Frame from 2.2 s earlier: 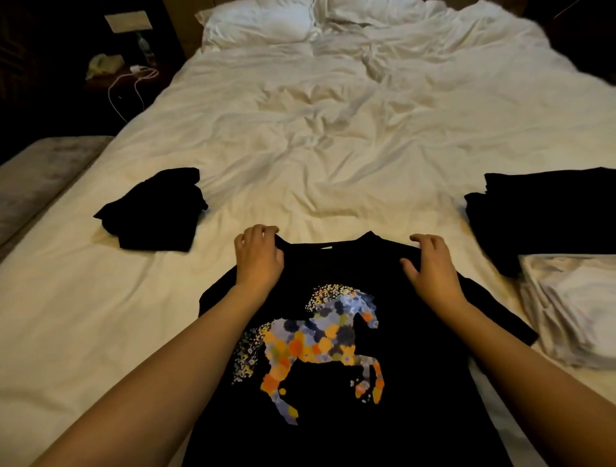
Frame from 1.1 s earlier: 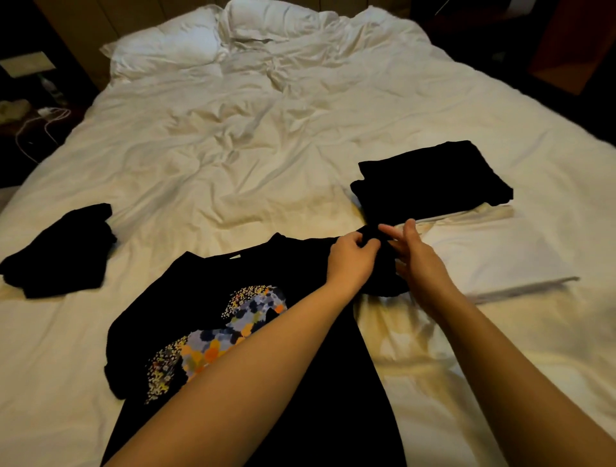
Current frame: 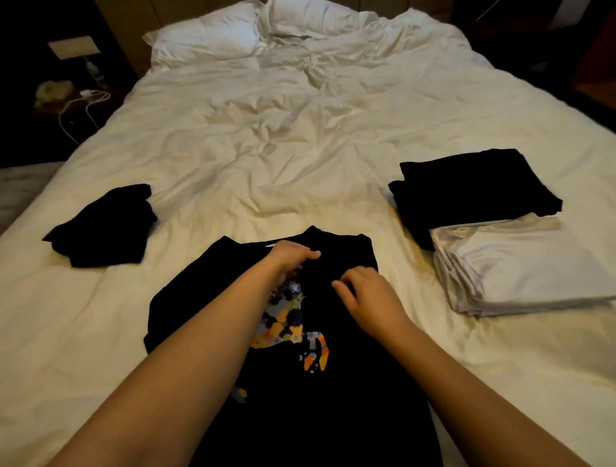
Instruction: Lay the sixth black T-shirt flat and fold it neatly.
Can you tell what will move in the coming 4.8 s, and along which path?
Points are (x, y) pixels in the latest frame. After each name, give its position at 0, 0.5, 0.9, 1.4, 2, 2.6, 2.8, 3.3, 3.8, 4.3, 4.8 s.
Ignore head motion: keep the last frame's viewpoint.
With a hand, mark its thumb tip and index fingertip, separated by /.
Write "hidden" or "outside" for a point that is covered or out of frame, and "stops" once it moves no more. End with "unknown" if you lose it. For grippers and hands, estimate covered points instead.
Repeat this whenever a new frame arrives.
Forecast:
black T-shirt with colorful horse print: (303, 351) (304, 352) (272, 366) (260, 371) (251, 372) (251, 372) (248, 378) (283, 361) (287, 355) (290, 354) (296, 354)
left hand: (320, 254)/(313, 255) (309, 257)/(301, 260) (198, 295)/(201, 295) (135, 315)/(124, 335) (100, 312)/(121, 320) (85, 331)/(90, 318) (95, 294)/(103, 288) (178, 295)/(176, 315) (199, 260)/(191, 281) (203, 254)/(195, 279) (192, 283)/(187, 284)
right hand: (332, 281)/(339, 284) (332, 287)/(345, 259) (243, 307)/(256, 280) (142, 364)/(152, 343) (121, 355)/(123, 346) (103, 345)/(111, 335) (130, 321)/(129, 342) (256, 290)/(257, 305) (251, 294)/(258, 304) (249, 277)/(255, 286) (234, 290)/(246, 287)

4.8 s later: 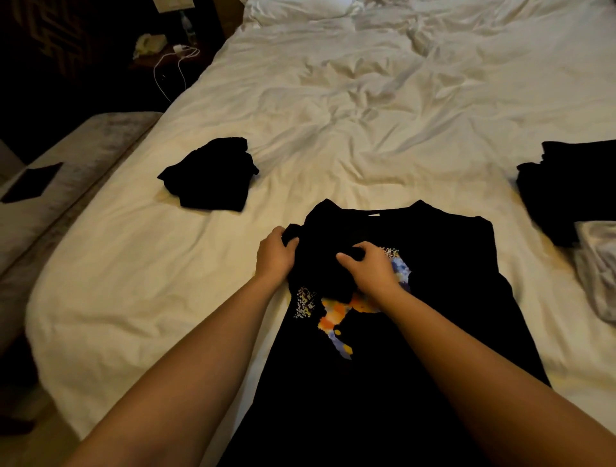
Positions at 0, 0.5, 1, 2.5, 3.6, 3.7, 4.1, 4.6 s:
black T-shirt with colorful horse print: (390, 327) (388, 350) (388, 350) (398, 362) (410, 391) (412, 399) (406, 388) (399, 337)
left hand: (296, 238)/(289, 238) (353, 370)/(348, 366) outside (325, 428)/(317, 404) outside/(306, 429) outside/(331, 443) outside/(294, 464) (282, 314)/(297, 311)
right hand: (339, 251)/(348, 251) (417, 391)/(431, 395) outside outside/(488, 445) outside outside outside (545, 342)/(537, 335)

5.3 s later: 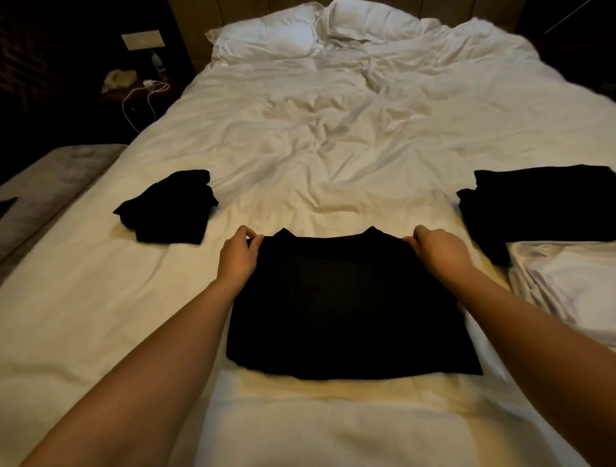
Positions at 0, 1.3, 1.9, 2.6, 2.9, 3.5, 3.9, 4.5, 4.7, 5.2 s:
black T-shirt with colorful horse print: (345, 306) (379, 288) (391, 291) (379, 301) (370, 298) (352, 298) (327, 307) (323, 310) (329, 312) (333, 309)
left hand: (259, 235)/(256, 241) (420, 223)/(411, 239) (433, 223)/(413, 235) (453, 229)/(433, 227) (392, 273)/(378, 252) (254, 330)/(251, 336) (239, 334)/(231, 349) (235, 347)/(235, 364) (231, 355)/(219, 367) (217, 351)/(213, 358)
right hand: (409, 236)/(423, 243) (456, 338)/(461, 344) (472, 340)/(475, 346) (475, 341)/(486, 336) (411, 314)/(417, 301) (255, 256)/(259, 238) (254, 218)/(260, 223) (256, 240)/(264, 237) (255, 246)/(263, 236) (359, 320)/(365, 308)

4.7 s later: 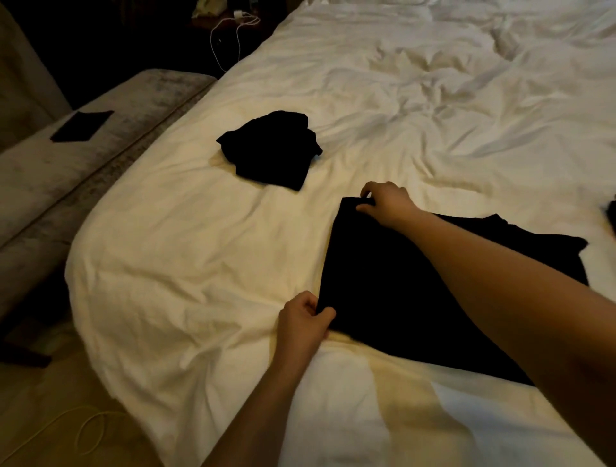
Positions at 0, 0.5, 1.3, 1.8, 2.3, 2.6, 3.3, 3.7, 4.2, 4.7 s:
black T-shirt with colorful horse print: (448, 294) (449, 292) (475, 306) (488, 332) (456, 285) (448, 275) (452, 281) (452, 281) (450, 280) (495, 294)
left hand: (328, 310)/(318, 318) (311, 302)/(306, 308) (350, 340)/(368, 323) (364, 316)/(364, 319) (373, 236)/(368, 237) (376, 226)/(369, 228) (418, 266)/(399, 230) (425, 261)/(400, 228) (576, 297)/(550, 302) outside
right hand: (360, 205)/(367, 197) (485, 311)/(486, 300) (555, 395)/(560, 373) outside/(599, 376) (546, 260)/(559, 274) (528, 258)/(537, 263) (479, 285)/(485, 253) (556, 295)/(574, 273) (569, 312)/(573, 333) outside

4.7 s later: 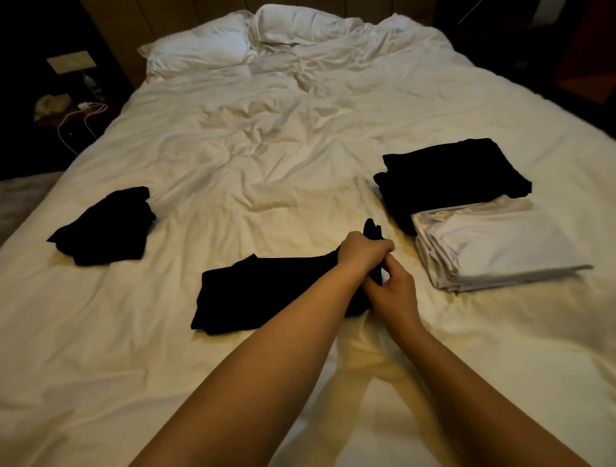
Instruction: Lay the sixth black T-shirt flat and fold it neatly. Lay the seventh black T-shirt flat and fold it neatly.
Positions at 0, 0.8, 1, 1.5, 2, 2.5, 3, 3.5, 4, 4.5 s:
black T-shirt with colorful horse print: (289, 287) (255, 294) (254, 295) (259, 296) (268, 283) (375, 223) (453, 171) (448, 181) (442, 177) (442, 177)
left hand: (392, 246)/(378, 252) (219, 275)/(225, 274) (210, 284)/(215, 283) (230, 286)/(204, 304) (236, 285)/(234, 280) (343, 217)/(336, 204) (427, 166)/(416, 160) (431, 162)/(417, 123) (438, 175)/(426, 161) (376, 160)/(363, 148)
right hand: (361, 270)/(364, 258) (261, 276)/(267, 263) (255, 299)/(264, 271) (280, 279)/(293, 276) (289, 272)/(293, 265) (415, 201)/(416, 191) (503, 143)/(504, 139) (493, 151)/(500, 141) (443, 174)/(448, 159) (398, 167)/(405, 144)

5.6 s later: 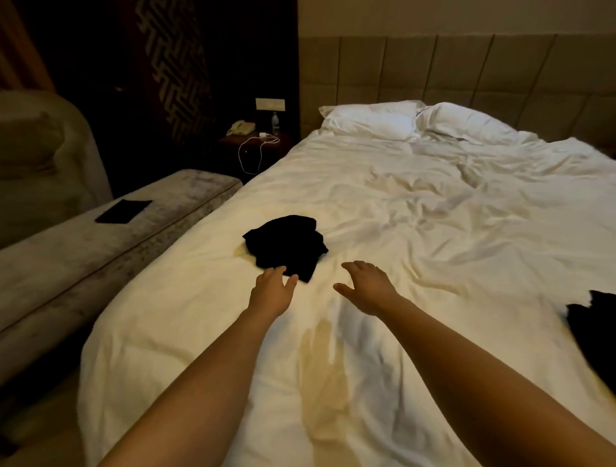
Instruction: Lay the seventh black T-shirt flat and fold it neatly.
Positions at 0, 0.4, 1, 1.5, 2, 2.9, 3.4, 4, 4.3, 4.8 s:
black T-shirt with green lettering: (287, 246) (286, 249) (303, 255) (344, 278) (382, 314) (395, 387) (409, 374) (433, 351) (437, 361) (431, 362)
left hand: (294, 275)/(283, 267) (274, 251)/(254, 250) (318, 270)/(312, 266) (433, 332)/(437, 323) (495, 430)/(495, 445) (364, 319)/(357, 318) (386, 294)/(379, 265) (464, 220)/(464, 237) (519, 198)/(510, 226) (452, 221)/(439, 246)
right hand: (335, 283)/(346, 263) (317, 260)/(322, 263) (366, 273)/(360, 280) (502, 340)/(507, 359) (508, 365)/(525, 386) (394, 344)/(400, 322) (460, 295)/(445, 297) (569, 243)/(558, 242) (526, 254)/(521, 274) (552, 241)/(539, 268)

